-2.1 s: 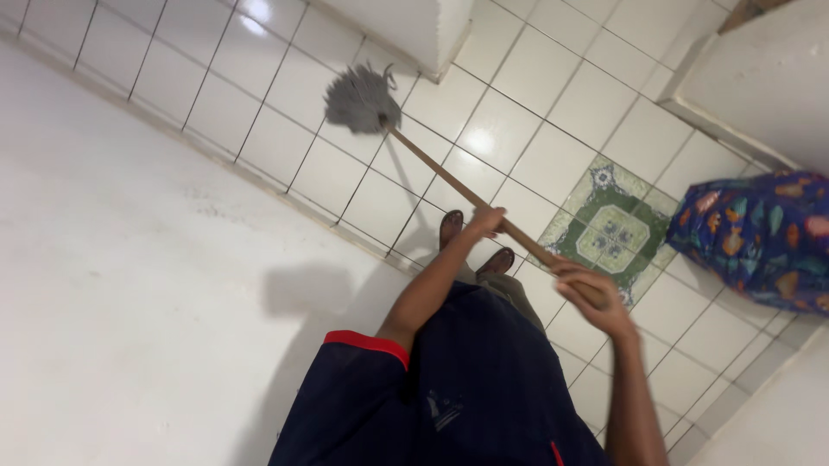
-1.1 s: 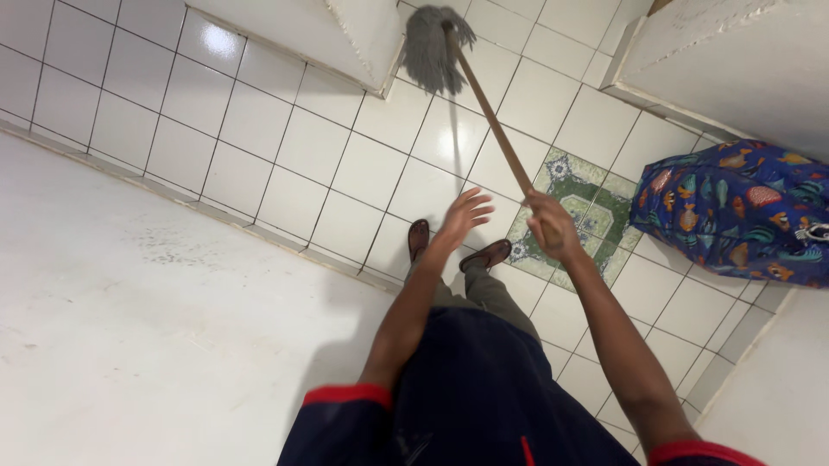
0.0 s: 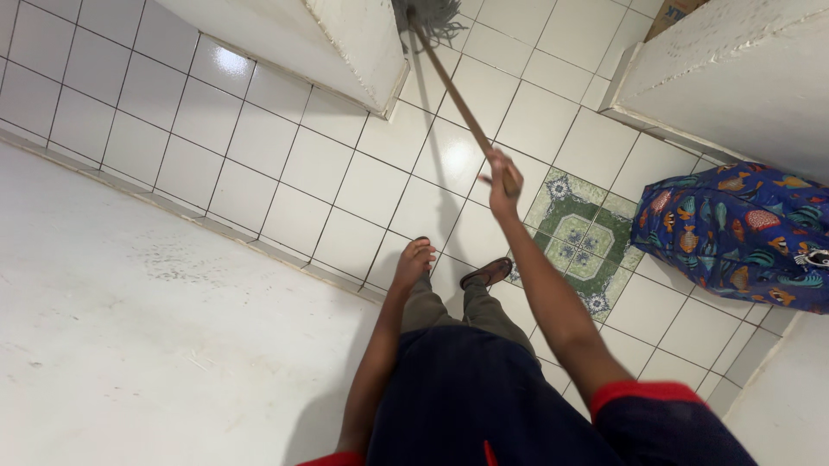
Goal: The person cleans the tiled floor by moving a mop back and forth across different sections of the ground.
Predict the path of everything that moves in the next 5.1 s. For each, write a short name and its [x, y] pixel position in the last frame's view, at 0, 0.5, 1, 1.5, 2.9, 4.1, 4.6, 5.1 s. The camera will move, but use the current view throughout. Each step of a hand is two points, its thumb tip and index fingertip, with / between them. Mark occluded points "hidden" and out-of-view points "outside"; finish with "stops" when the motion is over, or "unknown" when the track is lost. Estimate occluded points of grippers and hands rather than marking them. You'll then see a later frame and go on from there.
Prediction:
grey string mop with wooden handle: [456, 97] [467, 102] [497, 199] [538, 244] [392, 238] [508, 300] [489, 291] [519, 315]
left hand: [428, 248]/[429, 243] [423, 260]/[423, 253] [524, 248]/[510, 224] [557, 265]/[543, 240] [426, 244]/[423, 243] [557, 286]/[555, 274] [521, 276]/[529, 279] [548, 296]/[547, 311]
right hand: [495, 159]/[485, 155] [504, 171]/[498, 167] [550, 312]/[545, 320] [560, 364]/[558, 369] [493, 294]/[480, 295] [626, 410]/[637, 419] [548, 416]/[551, 427] [713, 360]/[702, 368]

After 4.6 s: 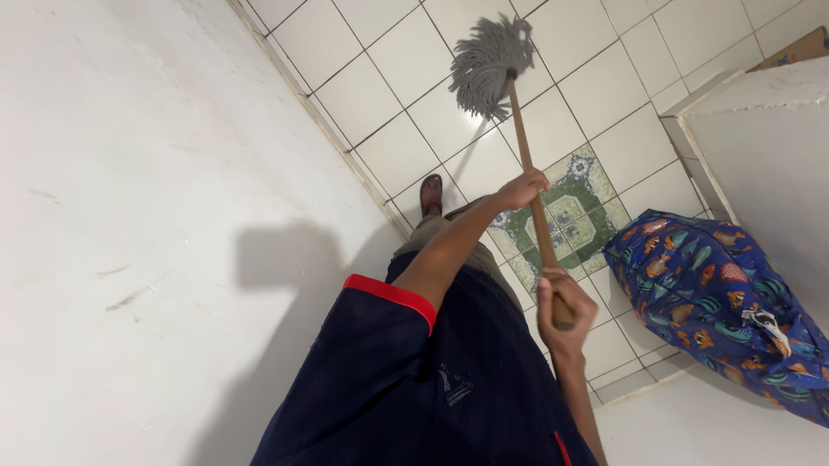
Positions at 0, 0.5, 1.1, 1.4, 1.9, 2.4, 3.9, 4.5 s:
grey string mop with wooden handle: [527, 162] [537, 203] [394, 152] [331, 116] [412, 187] [541, 282] [653, 85] outside
left hand: [547, 181]/[549, 190] [568, 205]/[553, 223] [429, 161]/[428, 167] [382, 132]/[381, 139] [471, 204]/[466, 206] [576, 270]/[571, 267] [608, 96]/[604, 99] outside
right hand: [545, 276]/[539, 288] [730, 293]/[713, 298] [501, 226]/[484, 227] [402, 172]/[396, 180] [523, 257]/[513, 260] [693, 360]/[683, 372] [806, 121]/[801, 142] outside

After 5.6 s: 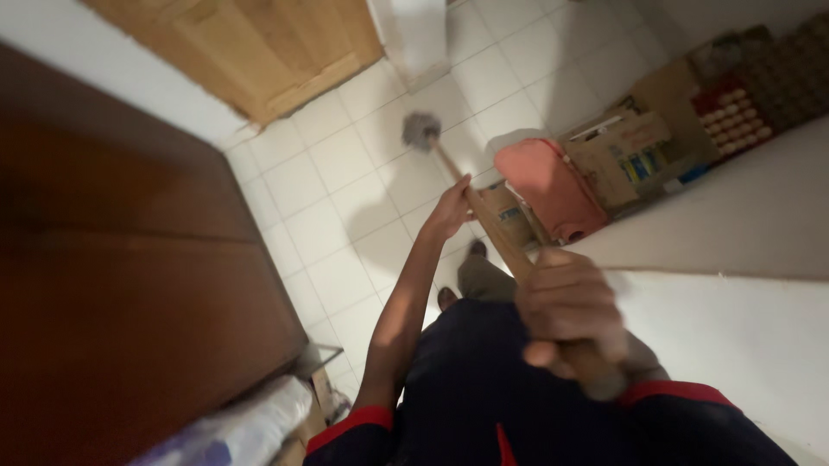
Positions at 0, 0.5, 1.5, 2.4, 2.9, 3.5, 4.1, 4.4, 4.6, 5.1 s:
grey string mop with wooden handle: [471, 198] outside outside outside outside outside outside outside outside outside
left hand: [466, 178]/[481, 190] [421, 2]/outside outside [494, 58]/[484, 74] [514, 54]/[506, 60] [560, 28]/[549, 37] [539, 29]/[536, 33] outside outside/[555, 6] [527, 42]/[531, 40]
right hand: [534, 358]/[545, 335] [479, 48]/[488, 63] outside outside outside [544, 1]/[551, 10] [512, 10]/[512, 10] outside outside [522, 14]/[514, 17]

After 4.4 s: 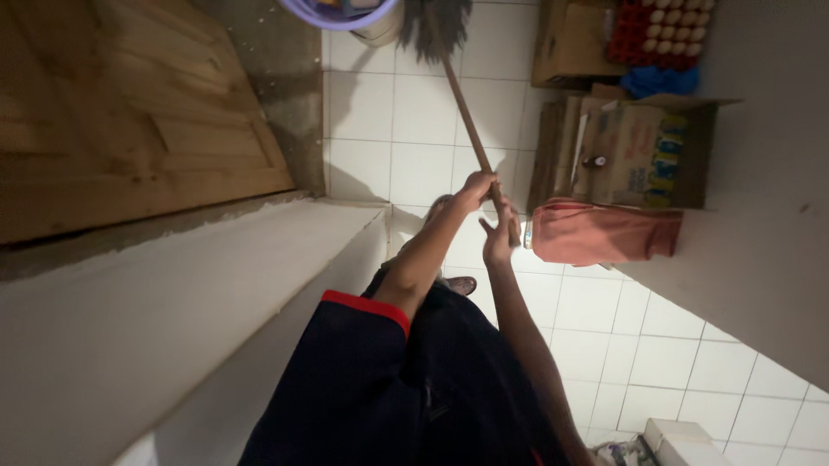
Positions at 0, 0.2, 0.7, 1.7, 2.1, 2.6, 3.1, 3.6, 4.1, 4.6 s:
grey string mop with wooden handle: [465, 114] [462, 115] [498, 222] [392, 183] [474, 248] [482, 196] [485, 193] [528, 243] [523, 149] [531, 218]
left hand: [499, 173]/[501, 179] [503, 180]/[503, 186] [528, 248]/[513, 225] [452, 210]/[437, 200] [520, 263]/[515, 267] [506, 215]/[500, 197] [511, 224]/[496, 224] [546, 259]/[543, 266] [524, 194]/[526, 203] [538, 266]/[530, 273]
right hand: [510, 212]/[506, 206] [509, 219]/[505, 213] [613, 372]/[600, 370] [485, 264]/[478, 264] [612, 344]/[600, 349] [540, 319]/[536, 324] [526, 330]/[523, 331] [599, 398]/[575, 388] [514, 239]/[521, 230] [524, 351]/[531, 354]

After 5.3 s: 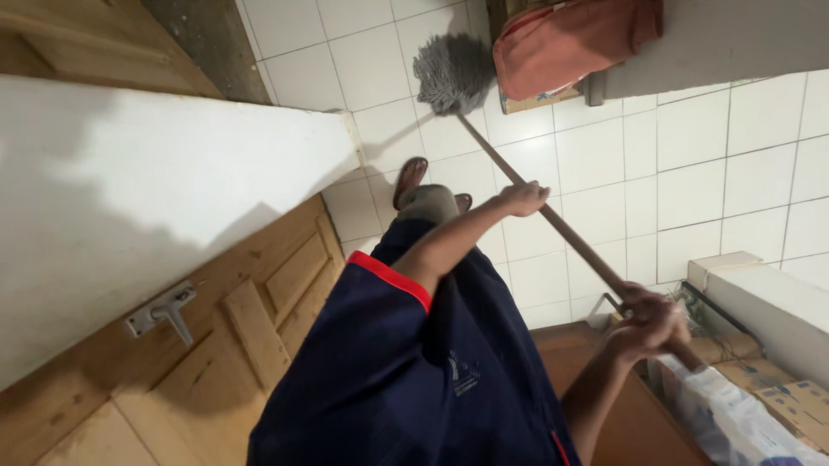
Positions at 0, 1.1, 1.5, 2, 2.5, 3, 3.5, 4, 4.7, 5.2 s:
grey string mop with wooden handle: [525, 188] [341, 131] [434, 157] [466, 127] [473, 136] [510, 252] [546, 308] [500, 221] [494, 210] [540, 224]
left hand: [547, 187]/[534, 197] [412, 162]/[410, 161] [480, 177]/[480, 174] [491, 155]/[498, 142] [489, 191]/[494, 181] [531, 265]/[531, 261] [565, 300]/[550, 298] [523, 220]/[515, 223] [526, 206]/[521, 206] [577, 210]/[572, 206]
right hand: [673, 306]/[644, 316] [432, 203]/[429, 207] [516, 251]/[517, 248] [456, 238]/[464, 240] [456, 244]/[464, 238] [536, 389]/[541, 391] [679, 444]/[658, 442] [629, 311]/[614, 317] [648, 275]/[634, 281] [734, 201]/[732, 225]

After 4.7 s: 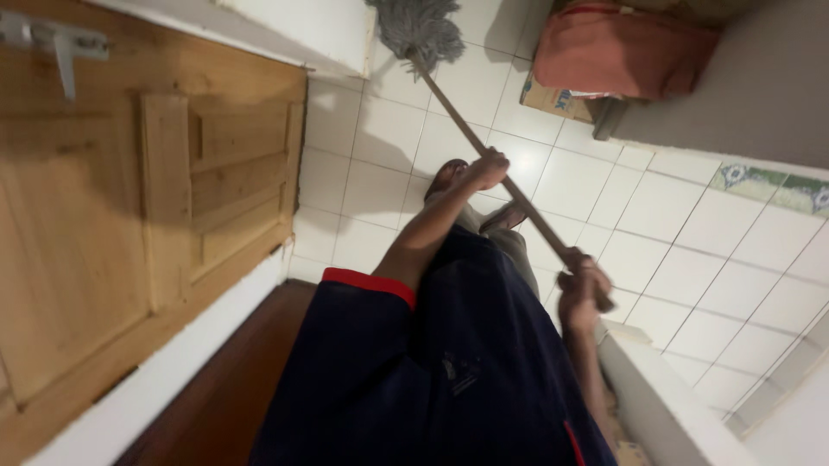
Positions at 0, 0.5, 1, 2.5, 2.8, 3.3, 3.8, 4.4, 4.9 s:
grey string mop with wooden handle: [479, 148] [513, 187] [479, 201] [469, 305] [492, 312] [417, 298] [458, 315] [437, 312] [422, 350]
left hand: [507, 168]/[503, 168] [550, 193]/[548, 189] [549, 197]/[545, 199] [535, 280]/[532, 287] [545, 287]/[545, 288] [441, 290]/[438, 277] [519, 298]/[520, 291] [482, 296]/[480, 289] [471, 319]/[467, 312]
right hand: [591, 258]/[574, 261] [691, 235]/[677, 256] [614, 222]/[614, 234] [593, 382]/[594, 382] [660, 381]/[658, 382] [543, 305]/[532, 308] [616, 355]/[605, 352] [572, 298]/[562, 307] [524, 339]/[518, 337]

